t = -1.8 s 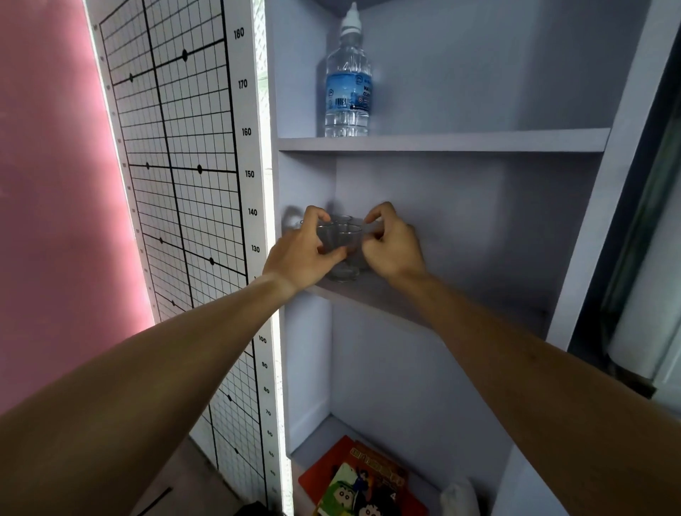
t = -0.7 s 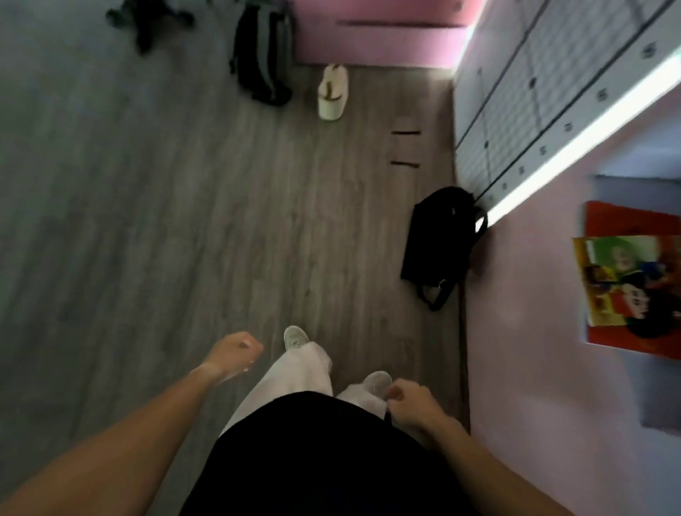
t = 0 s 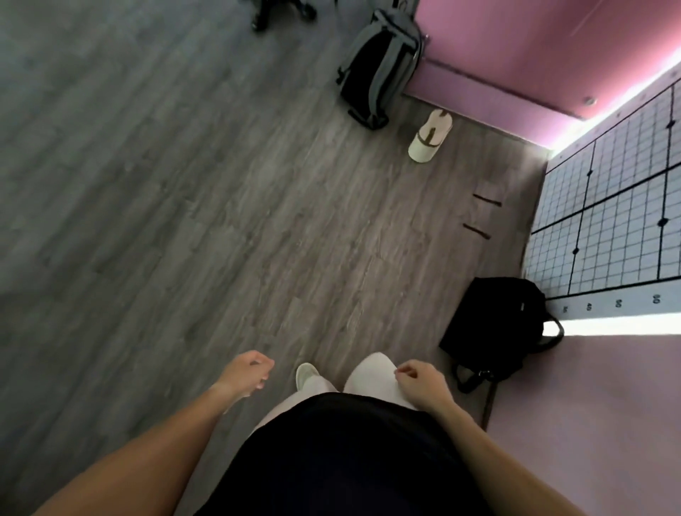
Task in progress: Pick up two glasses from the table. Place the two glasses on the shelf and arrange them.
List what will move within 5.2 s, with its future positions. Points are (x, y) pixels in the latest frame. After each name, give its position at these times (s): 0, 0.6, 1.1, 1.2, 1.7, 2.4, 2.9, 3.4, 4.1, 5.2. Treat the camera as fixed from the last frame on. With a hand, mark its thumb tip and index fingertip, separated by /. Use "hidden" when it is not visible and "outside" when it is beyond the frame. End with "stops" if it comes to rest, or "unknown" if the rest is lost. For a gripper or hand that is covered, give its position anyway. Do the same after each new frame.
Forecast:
left hand: (268, 366)/(266, 372) (255, 230)/(253, 233) (236, 111)/(237, 114) (227, 89)/(227, 92) (209, 17)/(208, 16) outside outside outside outside outside
right hand: (398, 376)/(392, 378) (365, 206)/(365, 212) (339, 125)/(341, 137) (329, 102)/(328, 114) (293, 21)/(290, 28) outside outside outside outside outside

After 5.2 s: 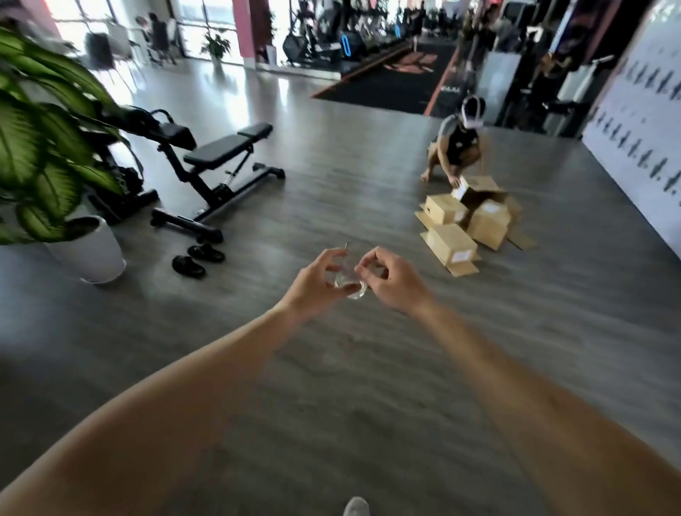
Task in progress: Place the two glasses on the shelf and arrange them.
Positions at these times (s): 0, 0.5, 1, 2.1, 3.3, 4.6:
clear drinking glass: (352, 277) (264, 134) (136, 101) outside outside outside
left hand: (361, 289)/(350, 252) (268, 148)/(251, 124) (150, 115)/(127, 91) outside outside outside
right hand: (356, 269)/(361, 272) (258, 128)/(264, 127) (139, 102)/(139, 98) outside outside outside

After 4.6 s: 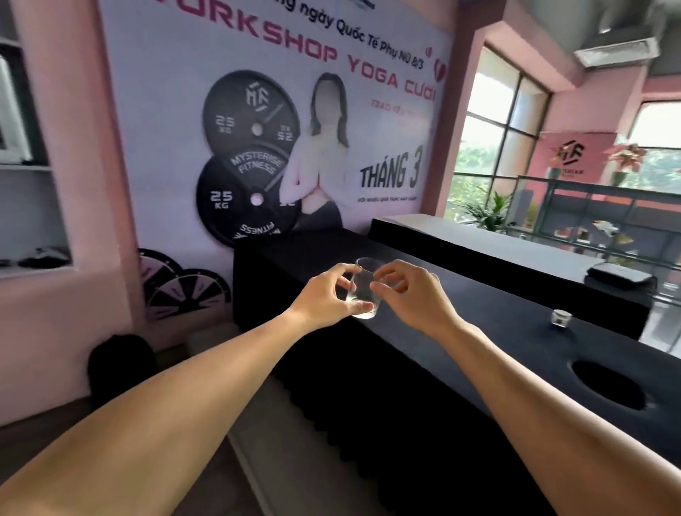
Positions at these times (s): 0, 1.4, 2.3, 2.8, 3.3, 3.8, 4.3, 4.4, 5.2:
clear drinking glass: (366, 288) (59, 205) outside outside outside outside outside outside outside
left hand: (375, 306)/(363, 270) (72, 219)/(47, 200) outside outside outside outside outside outside outside
right hand: (371, 284)/(374, 278) (63, 205)/(63, 202) outside outside outside outside outside outside outside

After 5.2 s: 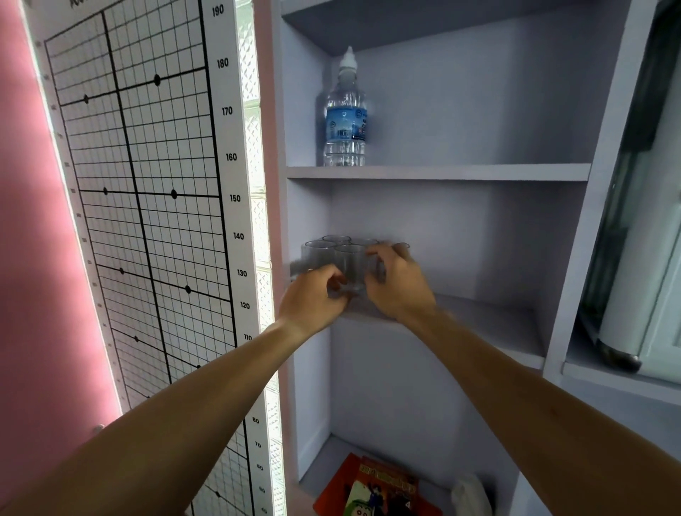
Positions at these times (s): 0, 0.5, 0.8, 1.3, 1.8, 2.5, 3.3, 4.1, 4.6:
clear drinking glass: (356, 267) (367, 267) (417, 279) (426, 273) stops
clear drinking glass: (319, 261) (319, 261) (319, 261) (319, 261) (319, 261) (332, 273) (464, 287) (471, 278) (471, 278)
left hand: (353, 294)/(346, 286) (366, 290)/(355, 283) (418, 298)/(401, 292) (423, 295)/(417, 280) (350, 290)/(345, 287) (352, 294)/(335, 280) (456, 317)/(457, 294) (414, 289)/(393, 249) (401, 291)/(386, 255)
right hand: (371, 271)/(369, 251) (373, 268)/(380, 260) (423, 271)/(427, 261) (434, 278)/(440, 258) (361, 268)/(357, 255) (348, 267)/(355, 269) (470, 290)/(475, 256) (427, 293)/(434, 248) (425, 293)/(433, 249)

